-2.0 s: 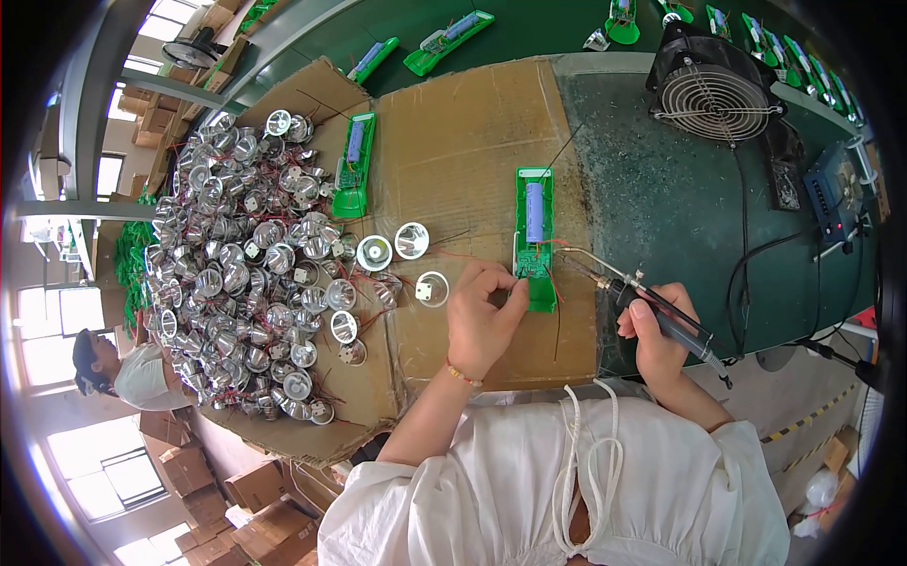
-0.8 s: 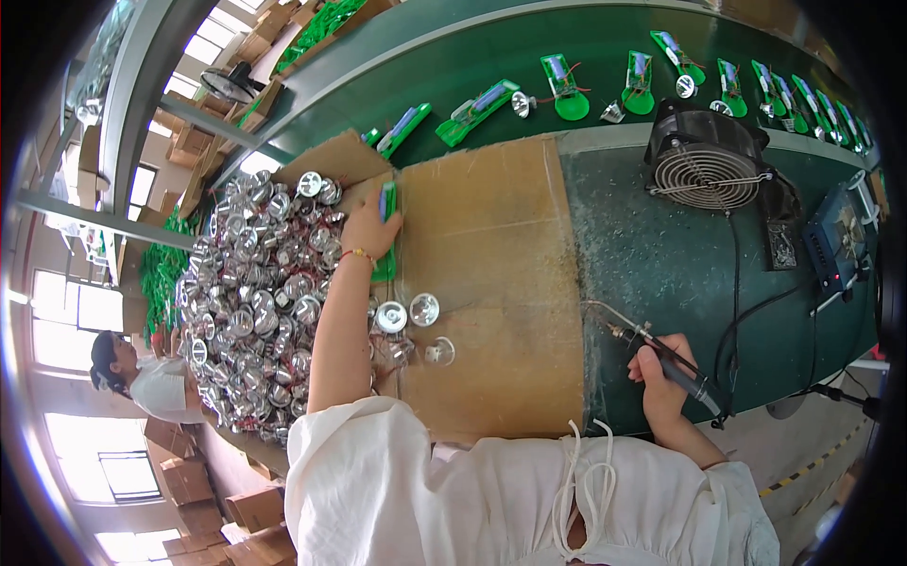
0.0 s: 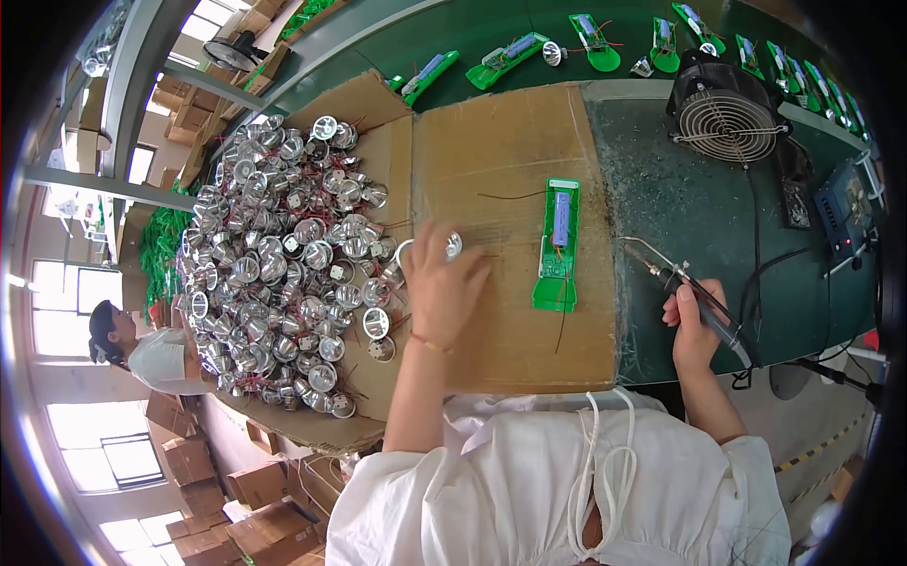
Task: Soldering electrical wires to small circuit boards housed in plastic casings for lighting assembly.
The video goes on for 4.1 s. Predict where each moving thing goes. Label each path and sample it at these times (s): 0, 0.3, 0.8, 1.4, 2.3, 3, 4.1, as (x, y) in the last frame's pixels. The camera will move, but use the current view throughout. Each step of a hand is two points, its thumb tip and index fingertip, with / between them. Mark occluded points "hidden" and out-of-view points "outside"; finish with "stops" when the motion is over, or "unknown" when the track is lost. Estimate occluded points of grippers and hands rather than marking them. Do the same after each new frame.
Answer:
soldering iron: (704, 311) (679, 331) (653, 324) (653, 324) (676, 335) (659, 333) (701, 312)
green casing with battery: (558, 243) (558, 243) (558, 243) (558, 243) (558, 243) (558, 243) (555, 121)
silver reflector with wires: (449, 245) (515, 332) hidden hidden (517, 311) hidden (535, 194)
left hand: (474, 260)/(466, 250) (525, 289)/(523, 289) (541, 280)/(536, 286) unknown
right hand: (684, 284)/(685, 287) (647, 317)/(658, 307) (620, 307)/(629, 304) (621, 307)/(631, 306) (649, 315)/(658, 311) (628, 314)/(637, 312) (676, 290)/(684, 291)

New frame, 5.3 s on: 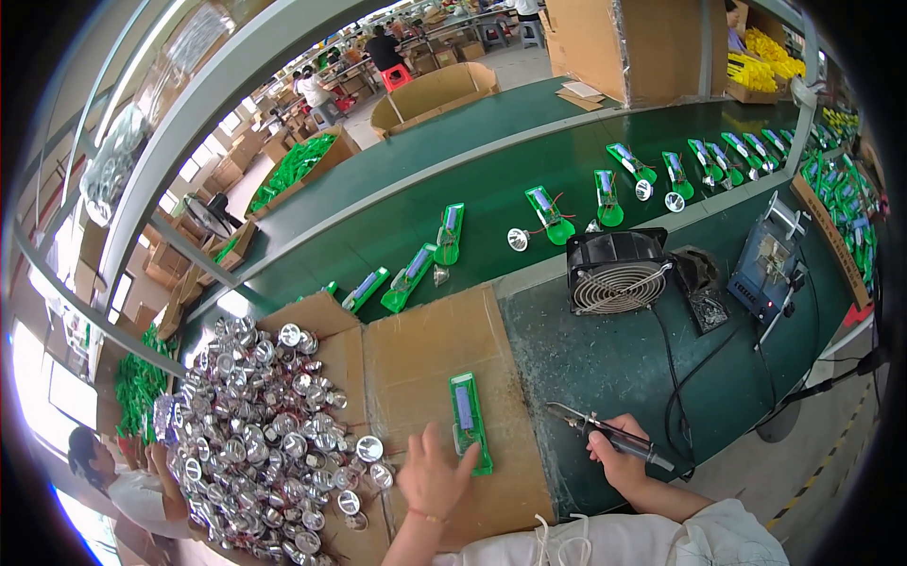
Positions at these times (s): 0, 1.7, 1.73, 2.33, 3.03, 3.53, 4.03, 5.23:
soldering iron: (624, 441) (566, 463) (565, 463) (597, 467) (574, 469) (580, 465) (622, 450) (624, 441)
green casing with battery: (469, 422) (476, 422) (476, 422) (476, 422) (476, 422) (476, 422) (476, 412) (494, 297)
silver reflector with wires: hidden (449, 490) (449, 490) (445, 490) hidden hidden (456, 476) (464, 321)
left hand: (474, 449)/(432, 423) (469, 456)/(467, 461) (469, 456)/(466, 461) (469, 455)/(467, 460) (477, 457)/(473, 459) (477, 456)/(472, 460) (478, 443)/(473, 449) (427, 462)/(398, 458)
right hand: (592, 434)/(600, 431) (536, 458)/(545, 452) (535, 458)/(545, 452) (570, 457)/(579, 445) (544, 464)/(554, 457) (553, 458)/(563, 454) (593, 439)/(601, 436) (599, 432)/(603, 429)

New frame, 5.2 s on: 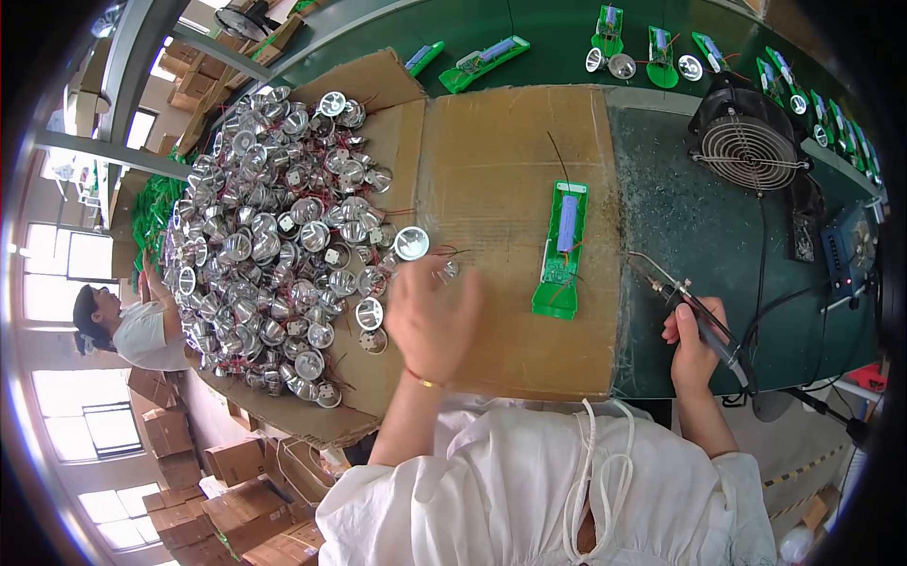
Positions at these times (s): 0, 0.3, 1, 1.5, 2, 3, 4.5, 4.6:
soldering iron: (701, 328) (697, 343) (651, 338) (658, 336) (669, 341) (655, 349) (691, 340) (694, 340)
green casing with battery: (483, 64) (483, 64) (483, 64) (483, 64) (483, 64) (483, 64) (539, 59) (539, 91)
left hand: (482, 278)/(448, 265) (488, 257)/(484, 251) (542, 285)/(536, 290) (542, 281)/(535, 290) (542, 281)/(536, 286) (550, 293)/(546, 292) (514, 96)/(491, 67) (531, 129)/(501, 99)
right hand: (682, 305)/(684, 303) (673, 322)/(678, 321) (618, 318)/(629, 317) (631, 316)/(638, 315) (643, 316)/(649, 316) (629, 327)/(637, 326) (658, 315)/(667, 314) (662, 312)/(671, 312)

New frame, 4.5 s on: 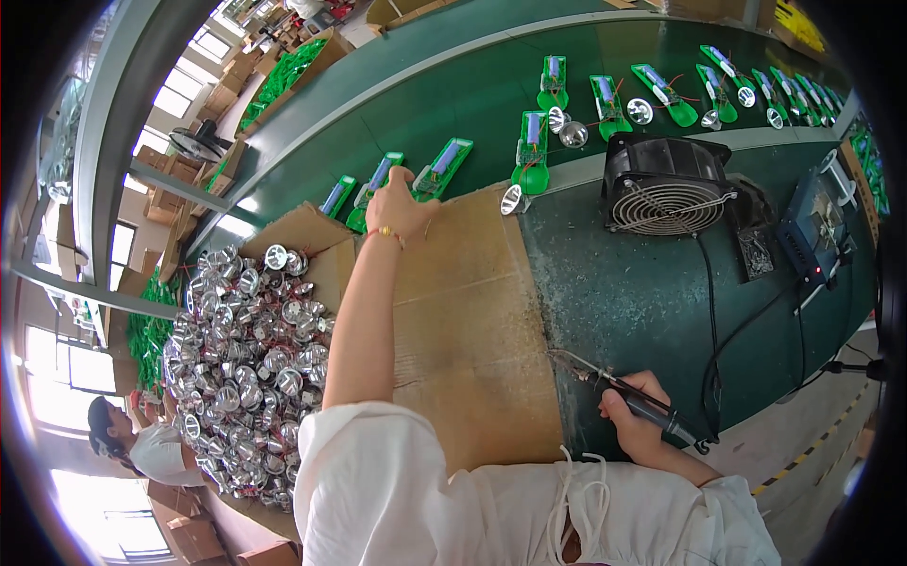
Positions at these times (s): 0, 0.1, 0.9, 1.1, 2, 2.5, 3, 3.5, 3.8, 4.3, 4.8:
soldering iron: (645, 405) (648, 404) (639, 418) (609, 432) (615, 434) (614, 435) (598, 429) (597, 424) (624, 424) (645, 402) (643, 415)
green casing with battery: (531, 151) (531, 151) (531, 151) (531, 151) (531, 151) (531, 151) (531, 151) (531, 151) (531, 151) (531, 151) (567, 113)
green casing with battery: (442, 170) (444, 211) (495, 361) (495, 361) (495, 361) (495, 361) (495, 361) (495, 361) (495, 359) (485, 241) (484, 140)
silver reflector with wires: hidden hidden hidden hidden hidden hidden hidden hidden hidden (469, 326) (457, 184)
left hand: (432, 210)/(406, 183) (450, 244)/(418, 220) (457, 403)/(456, 400) (485, 401)/(482, 401) (492, 400)/(487, 403) (495, 411)/(490, 405) (492, 400)/(486, 402) (493, 395)/(485, 401) (493, 394)/(485, 399) (469, 276)/(463, 283) (558, 140)/(546, 119)
right hand: (605, 392)/(616, 387) (610, 388)/(620, 383) (612, 403)/(618, 397) (576, 425)/(588, 416) (583, 418)/(594, 412) (581, 418)/(592, 412) (567, 419)/(580, 412) (567, 411)/(578, 409) (588, 408)/(599, 403) (609, 382)/(620, 381) (600, 397)/(621, 390)

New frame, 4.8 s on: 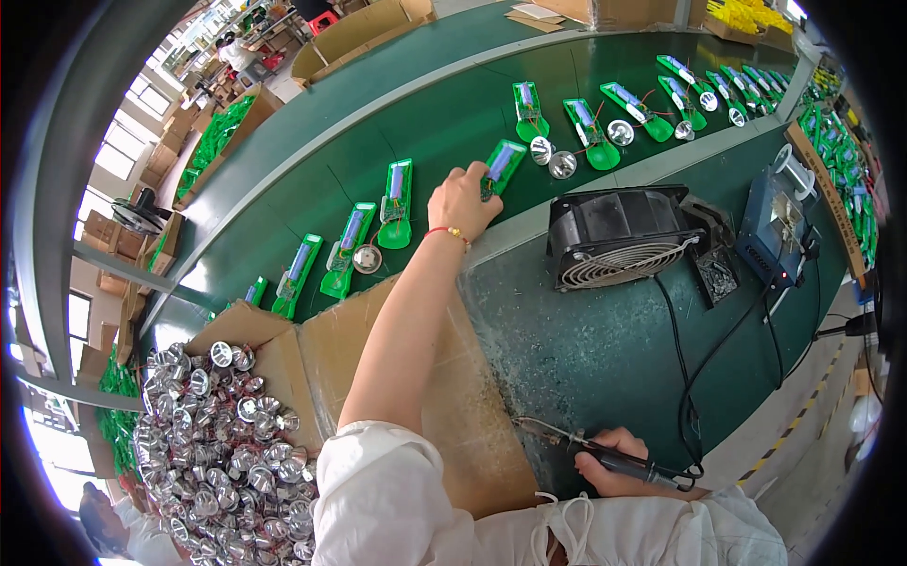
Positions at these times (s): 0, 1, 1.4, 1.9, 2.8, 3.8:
soldering iron: (624, 463) (630, 441) (636, 444) (617, 489) (600, 498) (592, 493)
green casing with battery: (500, 167) (481, 217) stops
green casing with battery: (349, 249) (441, 401) (483, 453) stops
silver reflector with wires: (332, 532) (332, 532) hidden hidden (479, 532) (482, 526)
left hand: (494, 193)/(478, 172) (444, 432)/(437, 443) (357, 504)/(352, 503) (460, 487)/(455, 486) (483, 481)/(479, 484) (486, 478)/(480, 483)
right hand: (577, 455)/(597, 443) (598, 428)/(605, 426) (594, 428)/(602, 424) (585, 483)/(594, 474) (564, 498)/(577, 487) (562, 490)/(572, 484)

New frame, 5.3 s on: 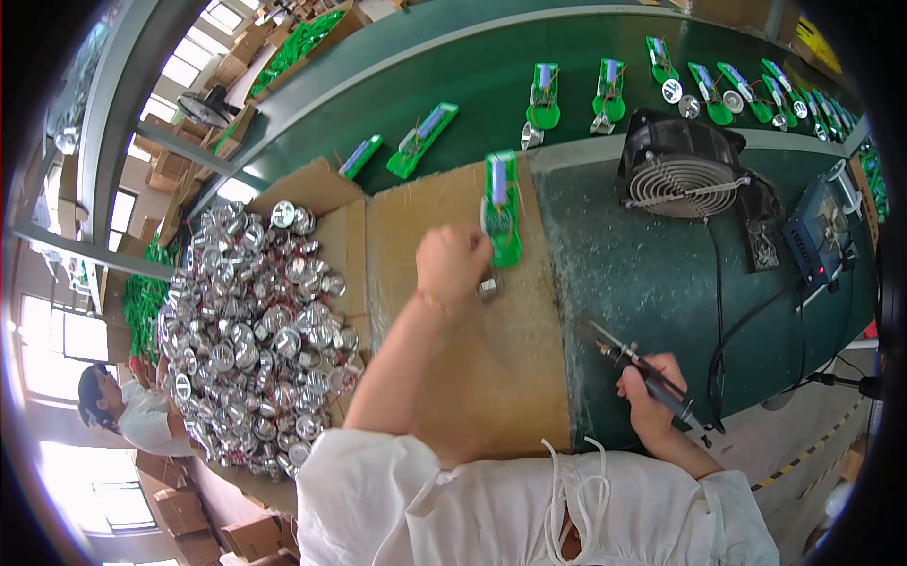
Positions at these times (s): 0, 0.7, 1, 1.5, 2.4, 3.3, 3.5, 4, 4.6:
soldering iron: (658, 388) (659, 385) (669, 371) (673, 377) (605, 412) (608, 416) (619, 417) (620, 418) (604, 406)
green casing with battery: (500, 208) (507, 114) stops
green casing with battery: (422, 139) (436, 198) (517, 329) (518, 337) stops
silver reflector with wires: (488, 287) (473, 152) stops
left hand: (485, 237)/(479, 243) (438, 236)/(415, 187) (526, 369)/(490, 324) (382, 397)/(381, 396) (499, 371)/(493, 370) (500, 369)/(494, 370) (499, 369)/(494, 370) (487, 384)/(482, 373) (495, 371)/(490, 371)
right hand: (628, 368)/(639, 366) (629, 362)/(638, 361) (639, 346)/(643, 346) (638, 346)/(643, 343) (573, 402)/(587, 399) (574, 403)/(588, 400) (591, 404)/(602, 399) (592, 405)/(602, 400) (573, 393)/(584, 392)

